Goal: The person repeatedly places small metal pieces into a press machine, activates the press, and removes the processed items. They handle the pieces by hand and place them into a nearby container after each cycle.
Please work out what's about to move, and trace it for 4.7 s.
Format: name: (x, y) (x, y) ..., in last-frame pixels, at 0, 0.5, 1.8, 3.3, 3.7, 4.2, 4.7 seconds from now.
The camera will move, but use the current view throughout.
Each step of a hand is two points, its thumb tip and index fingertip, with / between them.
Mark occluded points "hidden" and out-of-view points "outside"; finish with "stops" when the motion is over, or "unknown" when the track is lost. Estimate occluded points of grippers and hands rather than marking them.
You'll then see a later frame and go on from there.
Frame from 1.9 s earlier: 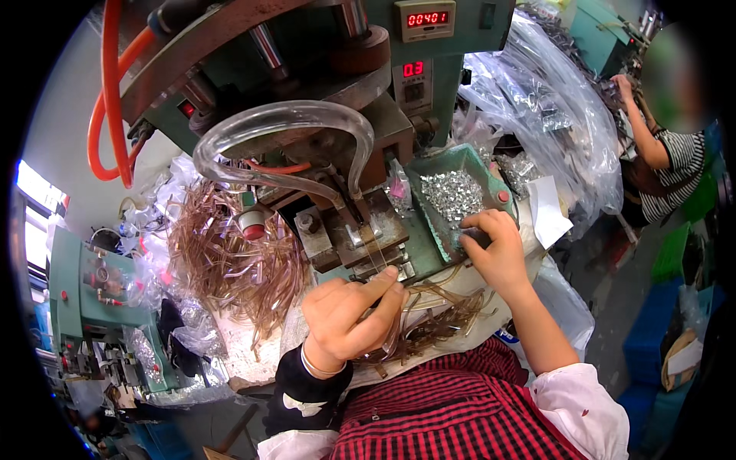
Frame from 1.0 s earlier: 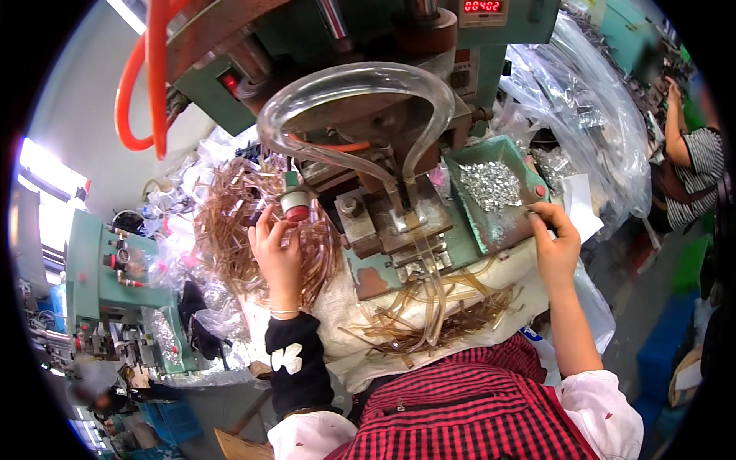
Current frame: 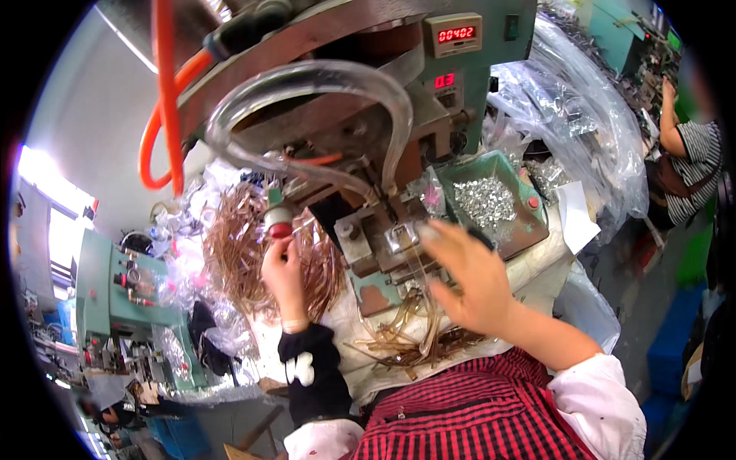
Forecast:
translucent brown plastic strap: (286, 247) (448, 318) (441, 291) hidden hidden hidden hidden
left hand: (291, 243)/(288, 241) (457, 343)/(465, 334) (302, 239)/(288, 252) (427, 281)/(435, 277) (333, 279)/(333, 272) (289, 238)/(286, 240) (290, 270)/(289, 259)
right hand: (431, 281)/(425, 237) (495, 235)/(491, 226) (490, 214)/(492, 206) (510, 224)/(512, 219) (510, 226)/(514, 224) (519, 229)/(518, 219) (413, 224)/(423, 190)

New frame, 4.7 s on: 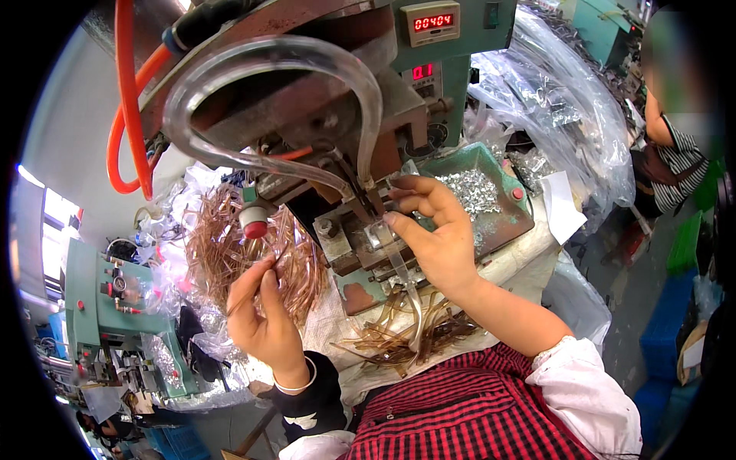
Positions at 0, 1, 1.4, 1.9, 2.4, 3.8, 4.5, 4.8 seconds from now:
translucent brown plastic strap: (263, 274) (411, 297) (421, 293) (421, 293) hidden hidden hidden hidden
translucent brown plastic strap: hidden hidden hidden (265, 261) (239, 248) (412, 292) stops
left hand: (267, 275)/(266, 264) (402, 306)/(402, 298) (285, 273)/(278, 271) (260, 272)/(255, 256) (258, 243)/(248, 237) (248, 298)/(245, 297) (284, 293)/(285, 292) (273, 284)/(272, 273)
right hand: (389, 221)/(397, 186) (474, 221)/(479, 216) (475, 203)/(474, 195) (485, 209)/(482, 202) (386, 222)/(387, 188) (492, 206)/(489, 195) (438, 216)/(435, 199) (390, 219)/(395, 186)

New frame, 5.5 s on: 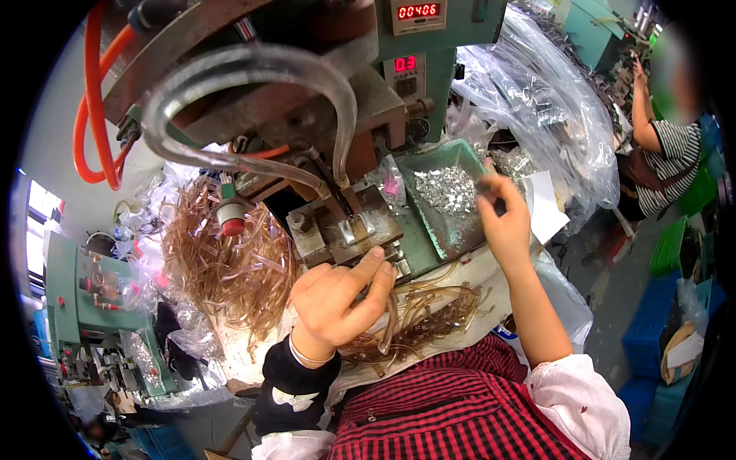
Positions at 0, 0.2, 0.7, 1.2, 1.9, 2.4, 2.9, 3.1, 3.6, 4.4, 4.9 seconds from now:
translucent brown plastic strap: hidden hidden hidden (229, 250) (373, 289) (386, 293) (388, 291) (388, 291) (388, 291) hidden hidden
translucent brown plastic strap: hidden hidden hidden hidden hidden hidden hidden hidden (237, 287) (380, 276) (385, 292)
left hand: (381, 268)/(389, 268) (381, 278)/(384, 272) (258, 277)/(256, 267) (227, 257)/(225, 242) (366, 289)/(374, 284) (380, 277)/(387, 272) (230, 296)/(228, 291) (249, 302)/(245, 295) (245, 290)/(241, 290) (370, 249)/(391, 266) (375, 266)/(396, 281)
right hand: (480, 201)/(480, 185) (472, 220)/(474, 214) (458, 201)/(459, 192) (410, 214)/(409, 194) (385, 228)/(381, 176) (465, 227)/(466, 221) (459, 204)/(458, 195) (465, 210)/(462, 201) (371, 216)/(379, 181) (460, 214)/(457, 200) (457, 221)/(459, 215)

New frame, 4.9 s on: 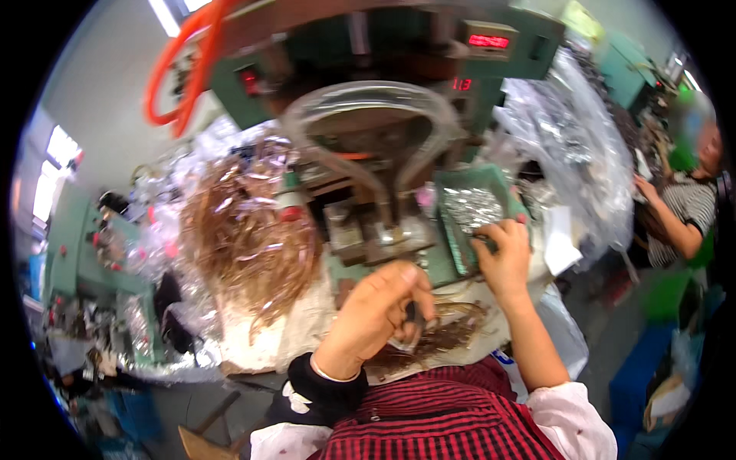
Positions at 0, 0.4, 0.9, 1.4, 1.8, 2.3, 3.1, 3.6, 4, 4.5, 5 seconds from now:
translucent brown plastic strap: hidden hidden (260, 233) (289, 267) (409, 293) (416, 287) (437, 296) hidden hidden hidden hidden
translucent brown plastic strap: hidden hidden hidden hidden hidden hidden (222, 292) (241, 280) (392, 295) (396, 293) (433, 289)
left hand: (407, 268)/(423, 287) (260, 281)/(253, 275) (255, 232)/(256, 223) (288, 274)/(293, 270) (410, 270)/(420, 267) (384, 296)/(392, 285) (224, 303)/(217, 287) (274, 254)/(281, 243) (409, 292)/(415, 285) (414, 291)/(418, 282) (221, 315)/(218, 312)
right hand: (480, 241)/(484, 236) (484, 226)/(488, 220) (458, 233)/(458, 220) (398, 231)/(413, 187) (487, 198)/(501, 166) (491, 242)/(496, 239) (489, 232)/(493, 220) (400, 220)/(412, 183) (448, 207)/(453, 172) (480, 242)/(486, 235) (487, 218)/(488, 210)

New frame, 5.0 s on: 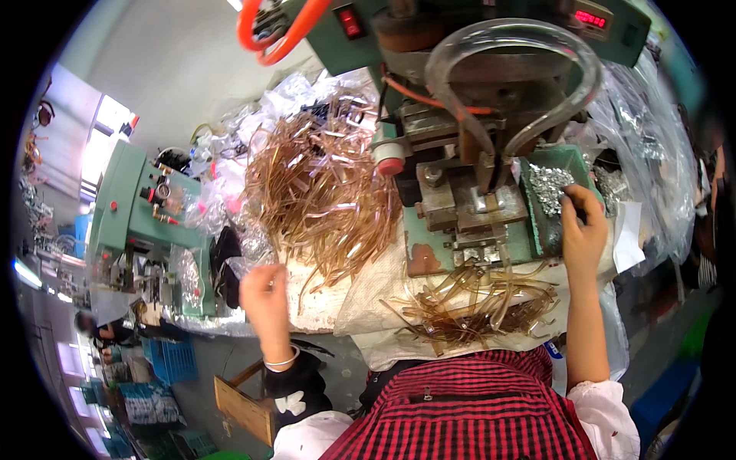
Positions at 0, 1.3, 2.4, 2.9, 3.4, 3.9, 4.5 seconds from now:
translucent brown plastic strap: hidden hidden hidden (309, 194) (317, 211) (489, 267) (496, 262)
left hand: (282, 274)/(279, 271) (482, 254)/(497, 247) (306, 236)/(304, 228) (312, 201)/(310, 191) (327, 202)/(338, 199) (496, 246)/(506, 243) (483, 275)/(491, 262)
right hand: (567, 200)/(568, 192) (540, 215)/(541, 182) (568, 211)/(571, 206) (546, 222)/(545, 209) (489, 191)/(504, 152) (559, 226)/(567, 202) (557, 223)/(564, 222)

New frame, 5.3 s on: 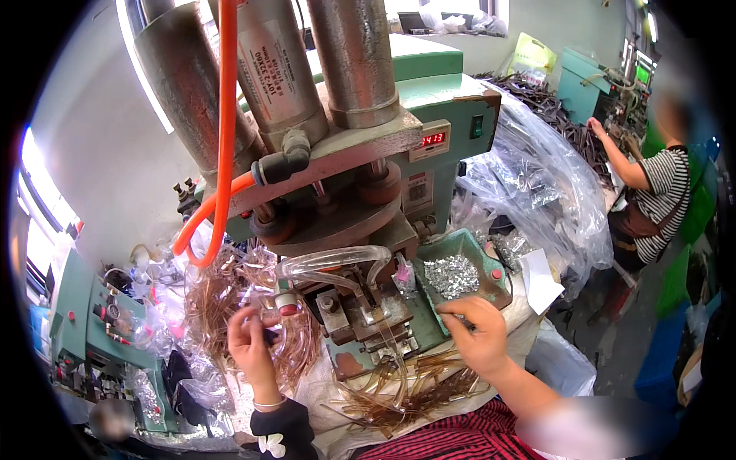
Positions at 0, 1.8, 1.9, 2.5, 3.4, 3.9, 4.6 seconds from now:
translucent brown plastic strap: hidden hidden hidden (244, 313) (256, 308) (273, 344) (269, 325)
left hand: (258, 315)/(259, 308) (261, 347)/(256, 341) (264, 334)/(261, 327) (242, 314)/(233, 299) (270, 299)/(274, 296) (269, 346)/(267, 328) (248, 323)/(255, 313)
right hand: (448, 316)/(448, 306) (473, 296)/(475, 292) (473, 293)/(475, 289) (468, 298)/(469, 295) (376, 301)/(383, 275) (402, 287)/(403, 268) (450, 285)/(458, 280)

